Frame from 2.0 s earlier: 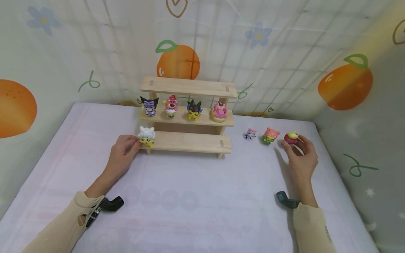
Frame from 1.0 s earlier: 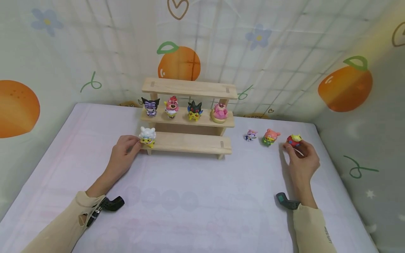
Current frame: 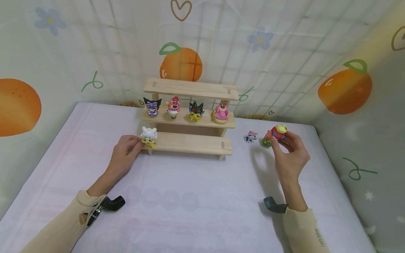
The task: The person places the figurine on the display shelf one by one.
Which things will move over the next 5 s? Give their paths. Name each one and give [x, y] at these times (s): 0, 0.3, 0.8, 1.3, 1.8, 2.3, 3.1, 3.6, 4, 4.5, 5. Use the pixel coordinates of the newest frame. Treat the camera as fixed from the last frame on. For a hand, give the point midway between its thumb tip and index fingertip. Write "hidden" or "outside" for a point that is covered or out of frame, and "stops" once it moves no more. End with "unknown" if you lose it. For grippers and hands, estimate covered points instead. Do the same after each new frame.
yellow-green alien figurine in red outfit: [278, 132] [257, 135] [231, 139] [232, 140] [234, 142] [232, 144] [220, 143] [206, 142] [194, 140] [180, 138] [173, 138]
right hand: [286, 134] [268, 137] [249, 143] [249, 141] [248, 143] [244, 144] [232, 145] [218, 144] [208, 142] [194, 141] [187, 139]

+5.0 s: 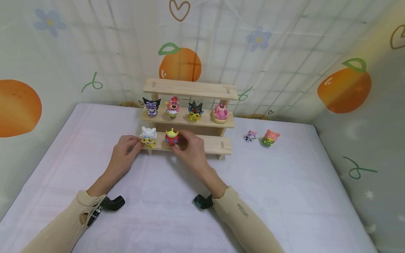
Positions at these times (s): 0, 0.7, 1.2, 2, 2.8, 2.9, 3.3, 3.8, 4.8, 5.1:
right hand: [187, 139] [184, 139] [185, 140] [222, 140] [260, 135] [268, 132] [287, 132] [281, 136] [282, 135] [273, 134]

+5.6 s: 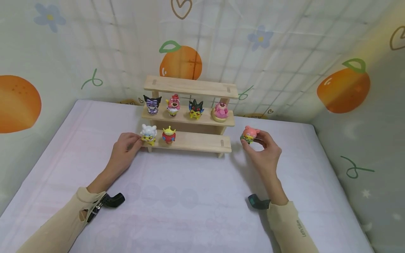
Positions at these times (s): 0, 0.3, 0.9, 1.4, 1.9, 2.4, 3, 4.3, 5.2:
pink-hooded yellow and green figurine: [249, 135] [240, 137] [229, 140] [222, 141] [212, 140] [201, 139] [193, 138] stops
right hand: [259, 136] [251, 137] [239, 141] [233, 141] [223, 141] [213, 139] [205, 138] [241, 134] [277, 130]

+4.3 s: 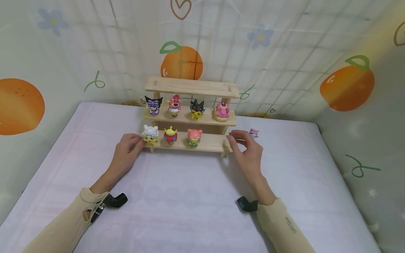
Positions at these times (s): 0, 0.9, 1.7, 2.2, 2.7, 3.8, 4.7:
small pink and purple figurine: [254, 134] [254, 134] [252, 134] [253, 133] [253, 133] [237, 134] [223, 141]
right hand: [243, 134] [279, 130] [268, 134] [263, 133] [264, 132] [248, 133] [235, 139]

